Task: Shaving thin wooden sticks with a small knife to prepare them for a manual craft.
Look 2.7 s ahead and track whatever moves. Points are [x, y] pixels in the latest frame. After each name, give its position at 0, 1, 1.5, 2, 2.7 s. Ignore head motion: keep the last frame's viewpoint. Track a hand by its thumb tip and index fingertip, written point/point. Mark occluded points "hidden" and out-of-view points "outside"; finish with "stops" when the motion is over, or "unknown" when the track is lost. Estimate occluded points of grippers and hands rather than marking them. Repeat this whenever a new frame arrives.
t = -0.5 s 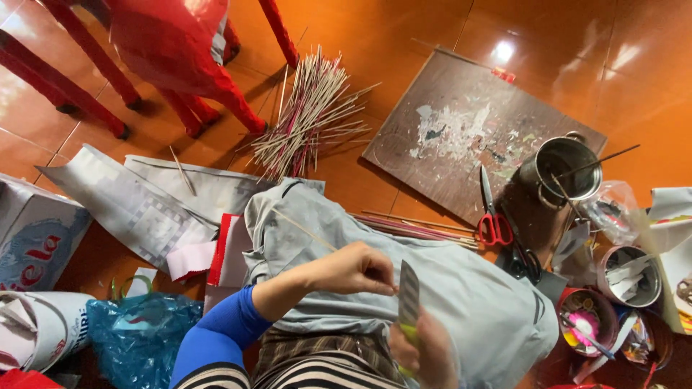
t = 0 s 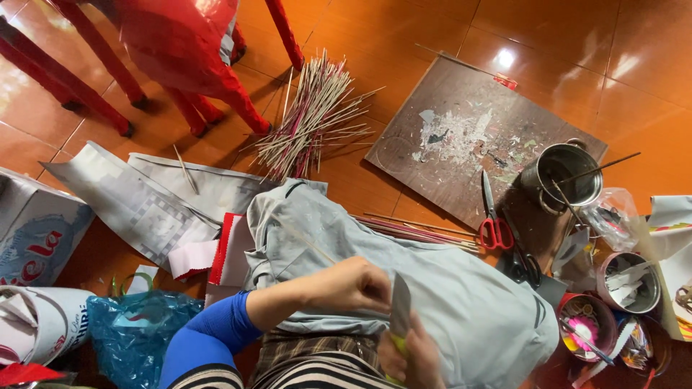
small knife with yellow-green handle: [400, 319] [410, 299] [415, 293] [421, 285] [426, 289]
thin wooden stick: [330, 259] [332, 279] [336, 278] [355, 277] [363, 280]
left hand: [389, 311]/[386, 307] [398, 302]/[404, 298] [403, 291]/[405, 286] [395, 284]/[397, 276] [404, 287]/[405, 282]
right hand: [414, 329]/[394, 304] [425, 307]/[398, 305] [429, 303]/[401, 294] [433, 298]/[413, 290] [438, 299]/[417, 284]

